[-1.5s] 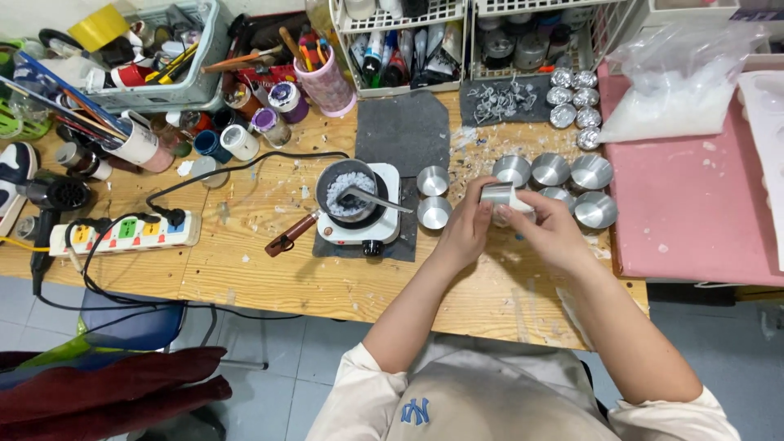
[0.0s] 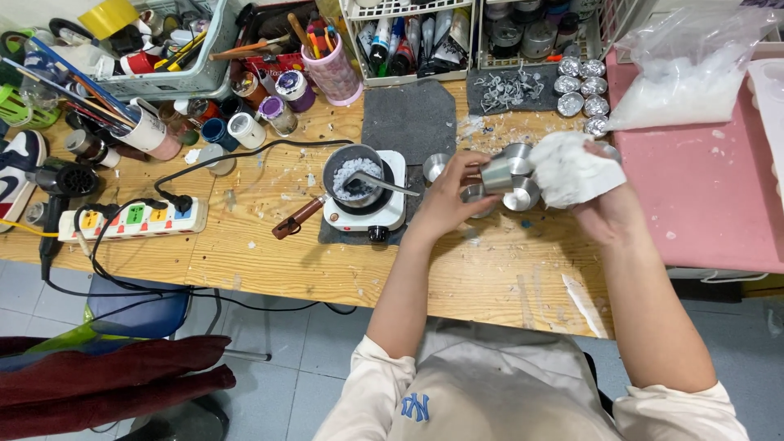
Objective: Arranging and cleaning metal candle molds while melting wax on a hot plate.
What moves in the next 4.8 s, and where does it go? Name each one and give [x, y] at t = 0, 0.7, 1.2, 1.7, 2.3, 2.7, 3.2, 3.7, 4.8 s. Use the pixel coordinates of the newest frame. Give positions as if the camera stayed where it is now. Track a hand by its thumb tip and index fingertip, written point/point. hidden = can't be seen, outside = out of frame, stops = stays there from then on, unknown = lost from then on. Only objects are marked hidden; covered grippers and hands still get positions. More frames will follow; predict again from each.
round metal candle mold: [497, 176] [480, 152] [476, 159] stops
round metal candle mold: [521, 195] [521, 195] [521, 195] [514, 187] [506, 189] [498, 186] [514, 187] [507, 192] [516, 188]
white wiping tissue: [572, 169] [568, 163] [576, 159] [583, 158] [527, 189] [517, 192] [535, 203] [524, 212] [548, 185]
left hand: [501, 203]/[494, 159] [490, 175]/[476, 167] [506, 186]/[498, 169] [528, 210]/[517, 199] [523, 211]/[509, 164] [510, 209]/[500, 164] [516, 208]/[516, 165] [514, 208]/[508, 171] [514, 212]/[523, 166]
right hand: [587, 144]/[566, 138] [592, 141]/[580, 139] [601, 139]/[585, 132] [606, 138]/[596, 131] [512, 208]/[511, 185] [521, 201]/[510, 193] [542, 184]/[521, 177] [523, 199]/[512, 197] [529, 188]/[526, 179]

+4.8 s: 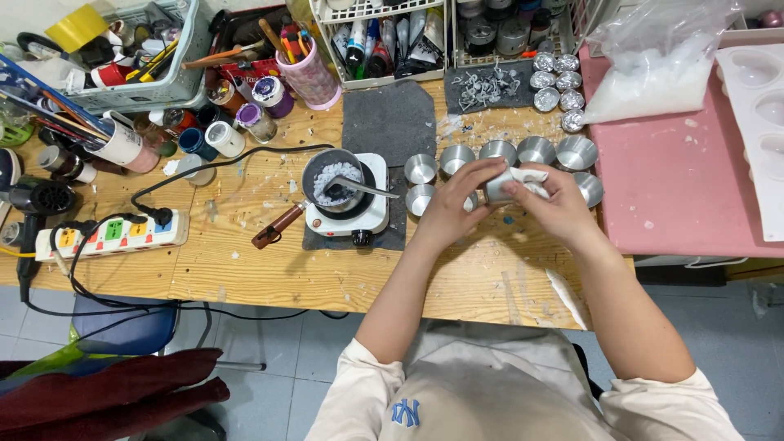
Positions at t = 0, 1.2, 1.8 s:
round metal candle mold: [499, 187] [482, 168] [467, 165]
white wiping tissue: [529, 183] [505, 169] [496, 157]
left hand: [497, 211]/[504, 165] [499, 192]/[486, 186] [491, 189]/[465, 162]
right hand: [511, 186]/[508, 178] [524, 169]/[502, 161] [519, 189]/[497, 173]

